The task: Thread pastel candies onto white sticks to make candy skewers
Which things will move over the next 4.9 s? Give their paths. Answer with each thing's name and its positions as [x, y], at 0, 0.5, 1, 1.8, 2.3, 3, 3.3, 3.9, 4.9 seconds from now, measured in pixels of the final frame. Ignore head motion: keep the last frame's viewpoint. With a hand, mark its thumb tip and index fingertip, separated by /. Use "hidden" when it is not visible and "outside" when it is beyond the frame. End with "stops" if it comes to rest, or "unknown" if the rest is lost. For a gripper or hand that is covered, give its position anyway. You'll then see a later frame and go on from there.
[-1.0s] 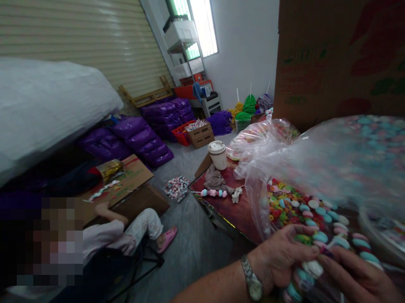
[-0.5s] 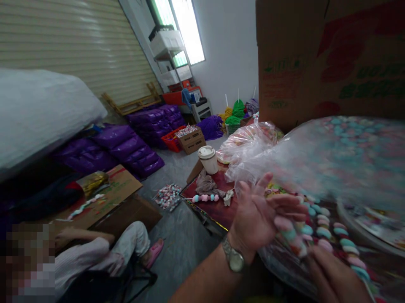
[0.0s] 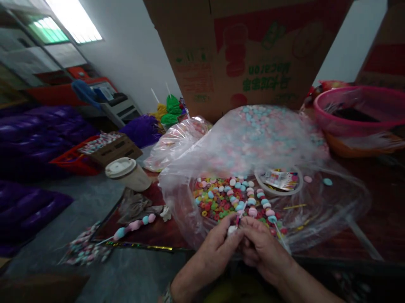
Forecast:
pastel candy skewer: [266, 206] [266, 206] [266, 206] [266, 206] [266, 206] [266, 206] [270, 204] [288, 222] [289, 227]
clear printed candy wrapper: hidden hidden hidden hidden [264, 234] [264, 237] [244, 216] [245, 226] [248, 233]
left hand: [242, 233]/[246, 225] [288, 270]/[286, 247] [268, 243]/[269, 241] [272, 236]/[261, 210] [254, 256]/[255, 246] [251, 241]/[249, 248] [233, 224]/[240, 223] [232, 227]/[237, 231] [234, 231]/[236, 245]
right hand: [235, 224]/[242, 239] [308, 271]/[291, 260] [333, 215]/[329, 216] [291, 210]/[281, 210] [262, 245]/[258, 248] [275, 227]/[280, 243] [294, 222]/[287, 222] [332, 232]/[316, 225] [330, 231]/[316, 227]

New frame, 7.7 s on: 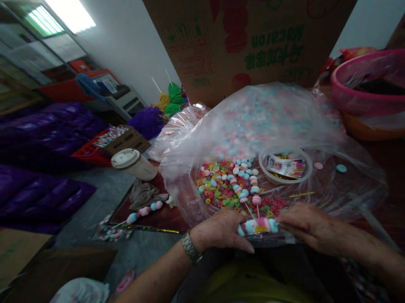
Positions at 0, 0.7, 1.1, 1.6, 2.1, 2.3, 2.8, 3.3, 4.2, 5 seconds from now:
pastel candy skewer: [254, 226] [259, 246] [250, 260] [258, 264] [257, 253] [247, 233] [244, 230] [241, 243] [239, 235] [240, 243]
clear printed candy wrapper: [254, 226] [259, 246] [250, 260] [258, 264] [257, 253] [247, 233] [244, 230] [241, 243] [239, 235] [240, 243]
left hand: [256, 256]/[249, 237] [272, 217]/[271, 228] [256, 239]/[260, 240] [269, 246]/[272, 243] [263, 234]/[264, 234] [256, 214]/[256, 226] [252, 207]/[254, 222] [252, 213]/[261, 212] [255, 232]/[254, 230] [255, 224]/[261, 225]
right hand: [282, 227]/[282, 237] [265, 208]/[264, 215] [255, 209]/[252, 203] [257, 236]/[258, 242] [263, 215]/[266, 227] [266, 207]/[266, 208] [266, 207]/[263, 209] [255, 217]/[249, 214] [258, 219]/[254, 220] [249, 215]/[251, 224]

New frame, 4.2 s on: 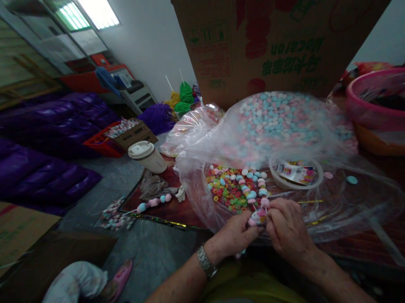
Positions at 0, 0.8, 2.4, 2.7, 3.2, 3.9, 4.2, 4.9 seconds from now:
pastel candy skewer: [249, 231] [249, 239] [238, 223] [238, 225] [242, 221] [240, 222] [243, 229] [245, 230]
clear printed candy wrapper: [249, 231] [249, 239] [238, 223] [238, 225] [242, 221] [240, 222] [243, 229] [245, 230]
left hand: [265, 231]/[262, 229] [266, 222]/[271, 224] [246, 200]/[246, 202] [245, 200]/[246, 202] [251, 202]/[250, 205] [245, 198]/[248, 200] [256, 205]/[256, 210] [256, 209]/[253, 225]
right hand: [269, 218]/[264, 219] [260, 213]/[260, 223] unknown

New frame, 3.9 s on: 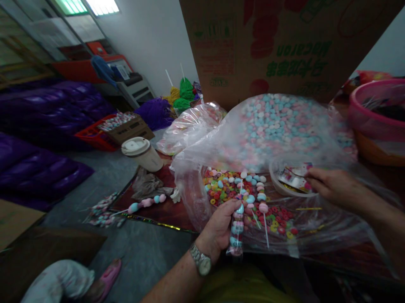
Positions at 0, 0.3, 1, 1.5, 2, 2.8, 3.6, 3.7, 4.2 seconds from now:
pastel candy skewer: [237, 229] [241, 237] [243, 239] [241, 234] [240, 231] [239, 253] [235, 231] [240, 233] [238, 241]
clear printed candy wrapper: [237, 229] [241, 237] [243, 239] [241, 234] [240, 231] [239, 253] [235, 231] [240, 233] [238, 241]
gold twist tie: hidden [249, 209] [245, 213] [244, 208] [269, 210] hidden [265, 196] [250, 207] [239, 210]
left hand: [243, 203]/[247, 206] [255, 212]/[255, 217] [255, 217]/[251, 233] [251, 210]/[248, 223] [247, 204]/[248, 211] [259, 234]/[259, 245] [246, 207]/[242, 209] [251, 209]/[250, 211] [246, 213]/[245, 227]
right hand: [300, 189]/[297, 190] [252, 215]/[261, 230] [253, 217]/[260, 227] [258, 215]/[261, 226] [274, 208]/[276, 218] [264, 233]/[254, 233] [268, 204]/[261, 204] [261, 214]/[250, 210] [251, 219]/[252, 191]

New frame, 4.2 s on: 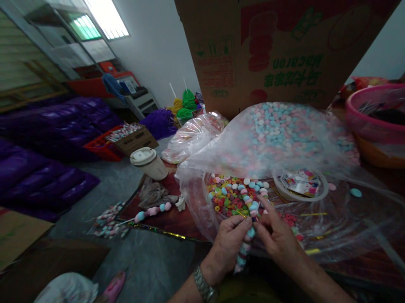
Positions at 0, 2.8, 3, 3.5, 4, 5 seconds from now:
clear printed candy wrapper: hidden hidden hidden [265, 244] [259, 254] [249, 222]
left hand: [252, 219]/[251, 234] [250, 238]/[255, 239] [262, 230]/[262, 213] [264, 259]/[268, 249] [253, 247]/[245, 257] [231, 223]/[237, 223]
right hand: [256, 225]/[257, 197] [300, 168]/[300, 174] [324, 176]/[319, 182] [274, 251]/[276, 261] [275, 234]/[287, 255] [277, 221]/[279, 230]

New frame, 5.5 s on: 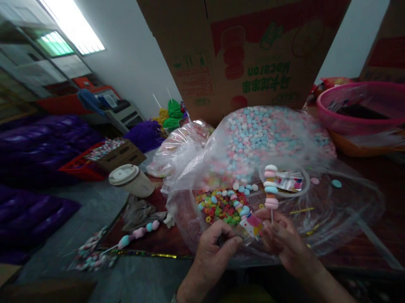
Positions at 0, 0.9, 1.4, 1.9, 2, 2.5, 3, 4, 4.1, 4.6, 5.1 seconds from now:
pastel candy skewer: [271, 188] [276, 224] [256, 242] [258, 249] [262, 248] [240, 231] [235, 226] [233, 223] stops
clear printed candy wrapper: [247, 228] [245, 226] [251, 243] [242, 235] [241, 233] [231, 224] [230, 218] [229, 213] [228, 213] [221, 216] [221, 215]
left hand: [238, 240]/[232, 244] [229, 233]/[236, 229] [271, 263]/[257, 255] [269, 272]/[271, 217] [273, 267]/[277, 218] [225, 199]/[227, 194] [226, 197]/[233, 202] [251, 215]/[243, 218] [244, 209]/[238, 218] [211, 188]/[212, 196] [210, 191]/[220, 198]
right hand: [266, 222]/[259, 221] [323, 225]/[300, 217] [288, 239]/[285, 247] [276, 244]/[291, 254] [270, 246]/[280, 263] [263, 252]/[266, 274] [251, 248]/[251, 266] [247, 248]/[251, 270] [244, 246]/[248, 269] [252, 247]/[257, 264] [275, 244]/[257, 231]

